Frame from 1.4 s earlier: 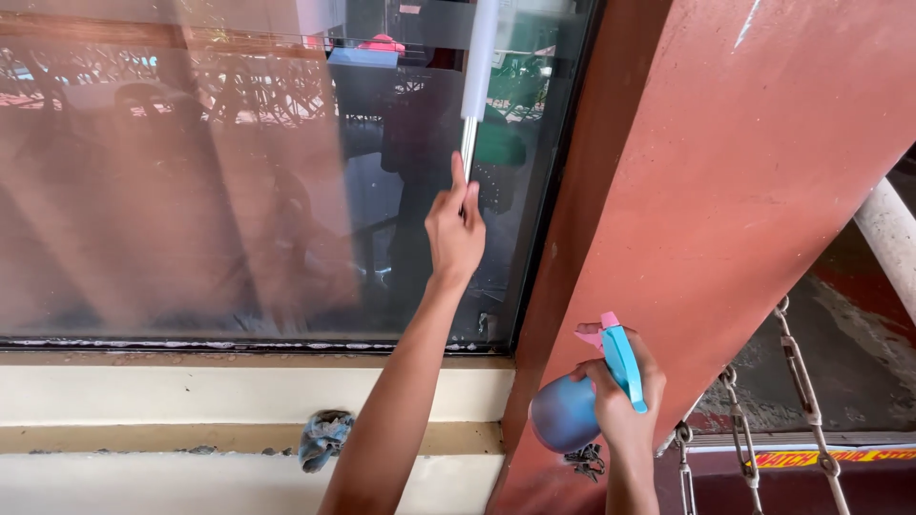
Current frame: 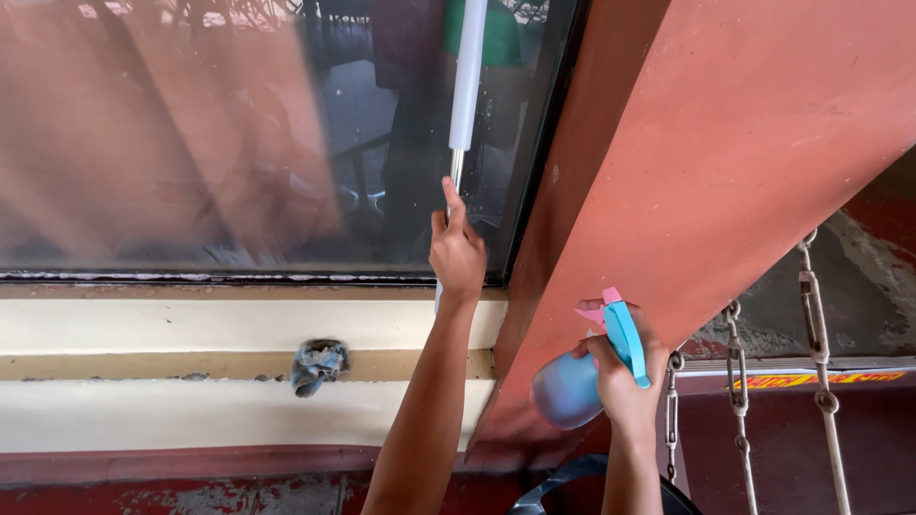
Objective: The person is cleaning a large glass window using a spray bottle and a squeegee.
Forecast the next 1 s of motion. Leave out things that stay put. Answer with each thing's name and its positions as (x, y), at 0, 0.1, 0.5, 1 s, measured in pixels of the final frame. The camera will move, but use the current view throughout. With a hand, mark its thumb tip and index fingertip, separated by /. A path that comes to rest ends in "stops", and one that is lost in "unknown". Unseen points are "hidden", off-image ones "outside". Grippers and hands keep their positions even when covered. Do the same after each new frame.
white squeegee with metal handle: (462, 126) (459, 158) (462, 260) (460, 333)
blue spray bottle with pink nozzle: (588, 366) (587, 370) (581, 387) (585, 400)
left hand: (460, 233)/(446, 184) (459, 257)/(445, 208) (460, 328)/(452, 299) (461, 399)/(451, 369)
right hand: (599, 351)/(589, 308) (597, 355)/(587, 318) (582, 370)/(570, 337) (590, 382)/(576, 349)

